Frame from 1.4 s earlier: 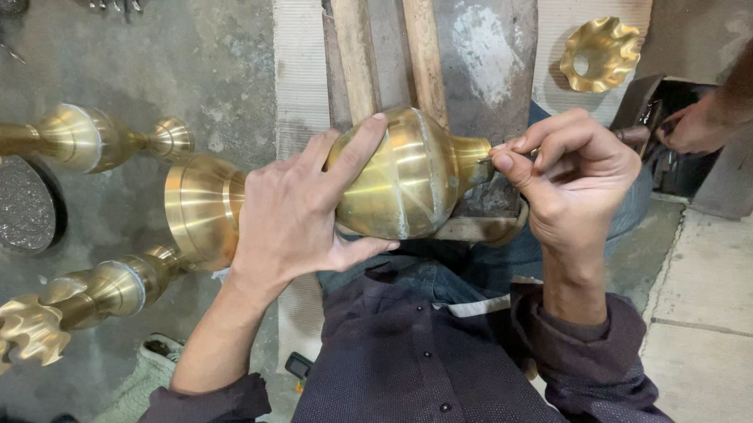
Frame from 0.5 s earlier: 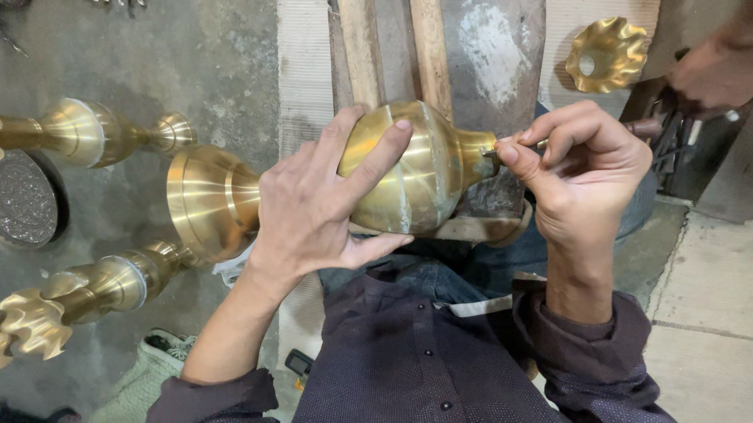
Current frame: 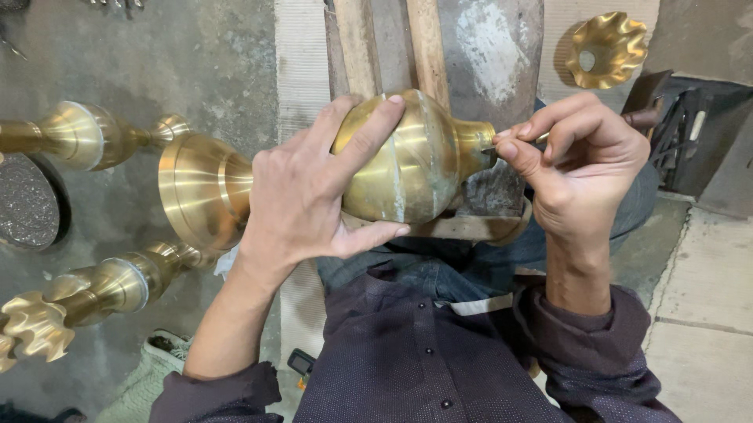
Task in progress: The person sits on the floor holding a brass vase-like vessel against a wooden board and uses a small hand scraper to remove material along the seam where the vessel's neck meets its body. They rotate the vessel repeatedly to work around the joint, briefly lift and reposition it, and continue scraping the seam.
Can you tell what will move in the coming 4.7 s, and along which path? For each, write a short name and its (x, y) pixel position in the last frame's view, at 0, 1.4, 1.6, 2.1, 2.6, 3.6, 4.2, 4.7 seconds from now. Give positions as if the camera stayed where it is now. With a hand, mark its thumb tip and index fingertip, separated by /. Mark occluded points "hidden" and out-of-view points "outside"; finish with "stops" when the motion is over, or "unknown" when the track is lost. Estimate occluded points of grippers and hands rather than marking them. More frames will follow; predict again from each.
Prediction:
brass vase with open narrow neck: (346, 167) (339, 152) (339, 149) (337, 153) (337, 156) (338, 154) (336, 153) (336, 148)
left hand: (414, 231)/(395, 103) (423, 222)/(385, 93) (425, 216)/(381, 78) (428, 213)/(378, 76) (420, 212)/(370, 88) (432, 216)/(384, 79) (430, 222)/(403, 98) (431, 211)/(391, 78)
right hand: (507, 142)/(548, 159) (499, 123)/(540, 136) (499, 120)/(539, 139) (500, 124)/(541, 143) (499, 130)/(542, 147) (501, 126)/(539, 145) (500, 130)/(540, 149) (499, 133)/(540, 153)

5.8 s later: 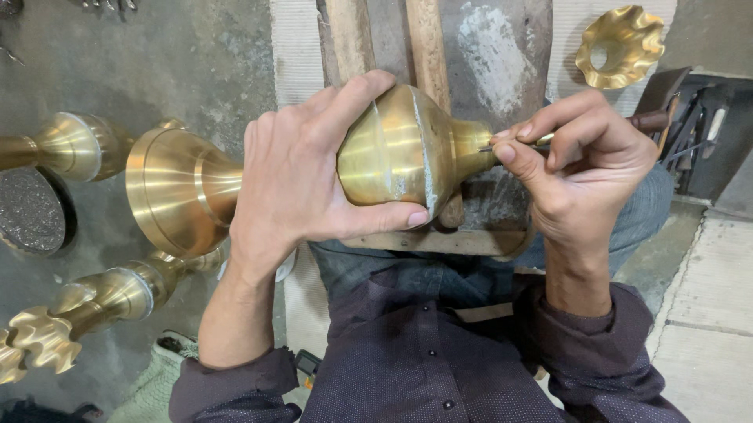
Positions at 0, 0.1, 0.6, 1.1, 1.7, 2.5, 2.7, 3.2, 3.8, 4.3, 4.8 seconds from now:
brass vase with open narrow neck: (332, 165) (332, 163) (332, 167) (329, 157) (327, 148) (334, 166) (333, 163) (329, 153) (328, 146) (326, 133) (325, 128)
wooden-handled hand scraper: (573, 135) (573, 137) (573, 126) (570, 126) (568, 124) (566, 116) (567, 117) (574, 110) (576, 104) (579, 98) (579, 98)
left hand: (429, 214)/(385, 84) (430, 212)/(384, 84) (451, 228)/(411, 107) (437, 206)/(395, 91) (444, 178)/(394, 67) (426, 213)/(369, 93) (418, 225)/(371, 87) (430, 217)/(382, 83) (432, 199)/(381, 65) (431, 189)/(373, 51) (424, 181)/(375, 43)
right hand: (504, 139)/(551, 163) (505, 139)/(548, 163) (501, 130)/(546, 145) (500, 133)/(545, 154) (499, 128)/(548, 147) (494, 122)/(537, 136) (494, 120)/(536, 135) (494, 116)/(543, 124) (500, 109)/(547, 127) (508, 112)/(556, 131) (506, 109)/(553, 131)

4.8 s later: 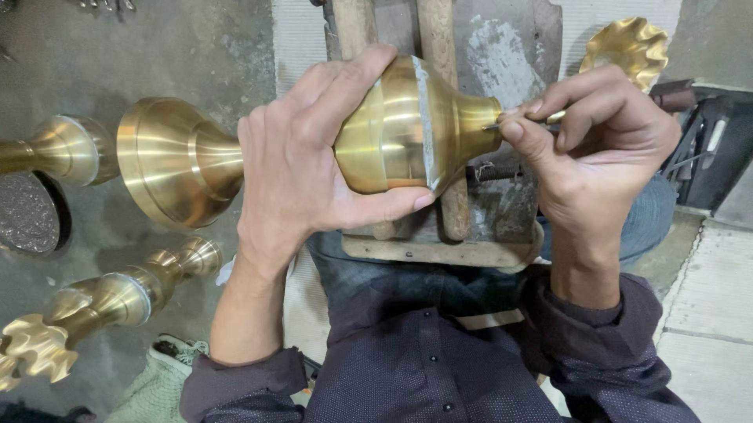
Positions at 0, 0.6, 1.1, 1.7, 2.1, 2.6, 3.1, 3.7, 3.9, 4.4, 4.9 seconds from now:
brass vase with open narrow neck: (332, 139) (329, 130) (327, 126) (325, 115) (324, 108) (322, 97) (329, 112) (327, 116) (325, 109) (323, 102) (321, 92)
wooden-handled hand scraper: (587, 113) (588, 109) (590, 103) (589, 98) (590, 99) (590, 82) (587, 77) (588, 84) (588, 79) (591, 71) (592, 66)
left hand: (431, 193)/(384, 55) (420, 176)/(383, 44) (420, 168)/(384, 39) (417, 144)/(384, 25) (421, 122)/(384, 20) (414, 92)/(360, 16) (416, 190)/(341, 37) (413, 191)/(337, 42) (412, 174)/(341, 32) (406, 162)/(340, 31) (399, 140)/(343, 14)
right hand: (514, 121)/(560, 144) (512, 115)/(559, 141) (511, 104)/(558, 135) (512, 102)/(562, 123) (512, 104)/(558, 130) (514, 90)/(563, 110) (509, 83)/(556, 99) (508, 87)/(556, 106) (510, 87)/(560, 107) (507, 78)/(557, 106) (509, 73)/(560, 100)

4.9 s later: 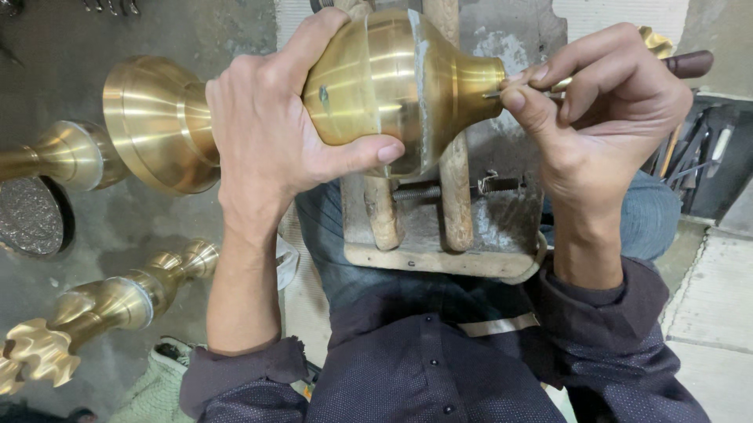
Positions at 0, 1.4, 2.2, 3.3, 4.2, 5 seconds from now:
brass vase with open narrow neck: (325, 102) (319, 91) (327, 89) (374, 167) (350, 187) (343, 188)
wooden-handled hand scraper: (597, 79) (594, 65) (658, 122) (624, 190) (585, 182) (578, 177)
left hand: (402, 151)/(346, 25) (413, 120)/outside (414, 150)/(371, 6) (371, 189)/(394, 102) (331, 209)/(372, 128) (338, 202)/(358, 127)
right hand: (513, 85)/(564, 111) (509, 71)/(561, 92) (597, 122)/(639, 136) (549, 192)/(586, 210) (518, 177)/(543, 194) (511, 175)/(537, 187)

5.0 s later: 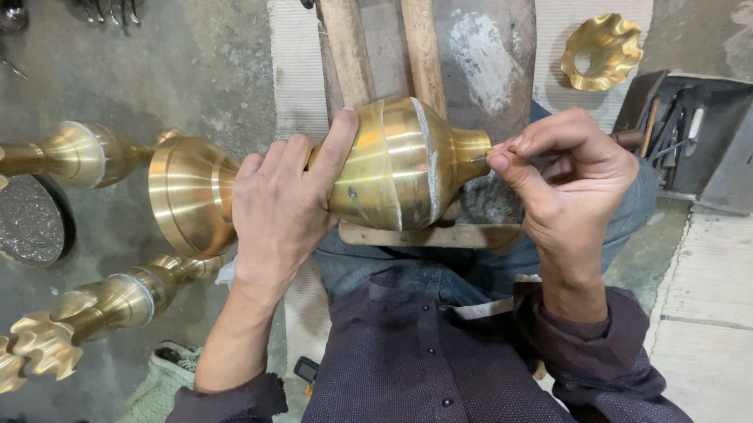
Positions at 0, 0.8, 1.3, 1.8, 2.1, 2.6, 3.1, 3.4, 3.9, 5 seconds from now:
brass vase with open narrow neck: (337, 173) (332, 167) (331, 160) (328, 157) (328, 153) stops
wooden-handled hand scraper: (557, 148) (556, 141) (554, 133) (554, 127) (554, 118) (553, 114) (554, 111) (553, 119) stops
left hand: (332, 189)/(348, 110) (330, 190)/(336, 106) (354, 172)/(331, 93) (336, 162)/(344, 113) (351, 165)/(337, 103) (345, 167)/(338, 81) (332, 174)/(336, 71) (314, 189)/(330, 87) (336, 165)/(351, 112) (326, 198)/(348, 73)
right hand: (495, 151)/(520, 160) (492, 146)/(515, 167) (489, 139)/(513, 158) (485, 132)/(512, 146) (484, 126)/(510, 140) (484, 123)/(512, 140) (485, 122)/(512, 142) (485, 130)/(513, 147) stops

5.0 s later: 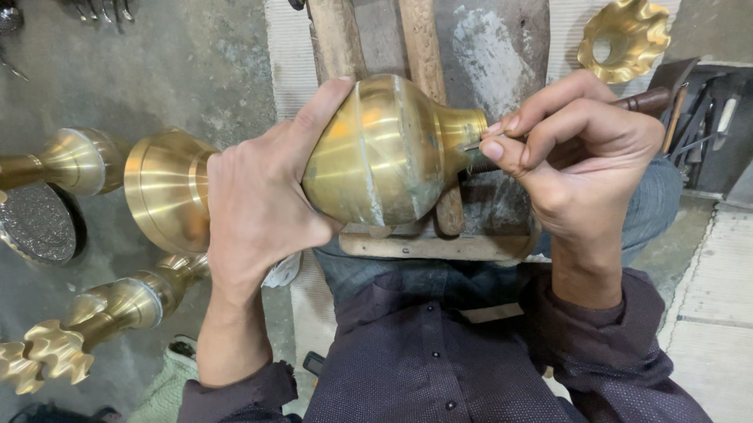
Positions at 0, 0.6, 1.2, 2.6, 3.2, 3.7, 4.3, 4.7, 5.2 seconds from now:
brass vase with open narrow neck: (325, 160) (325, 159) (324, 158) (324, 156) (323, 155) (320, 151) (323, 158) (319, 152) (317, 146)
wooden-handled hand scraper: (567, 123) (569, 125) (566, 117) (565, 111) (566, 112) (563, 114) (565, 117) (564, 113) (564, 106)
left hand: (326, 206)/(343, 79) (345, 190)/(355, 149) (359, 203)/(341, 125) (389, 229)/(327, 105) (384, 229)/(318, 86) (388, 228)/(316, 105) (394, 235)/(325, 99) (391, 229)/(323, 74) (391, 217)/(323, 63)
right hand: (490, 135)/(520, 155) (489, 131)/(519, 150) (490, 129)/(520, 148) (488, 122)/(521, 144) (490, 123)/(520, 145) (486, 124)/(516, 144) (485, 130)/(519, 150) (486, 126)/(515, 145) (487, 117)/(515, 135)

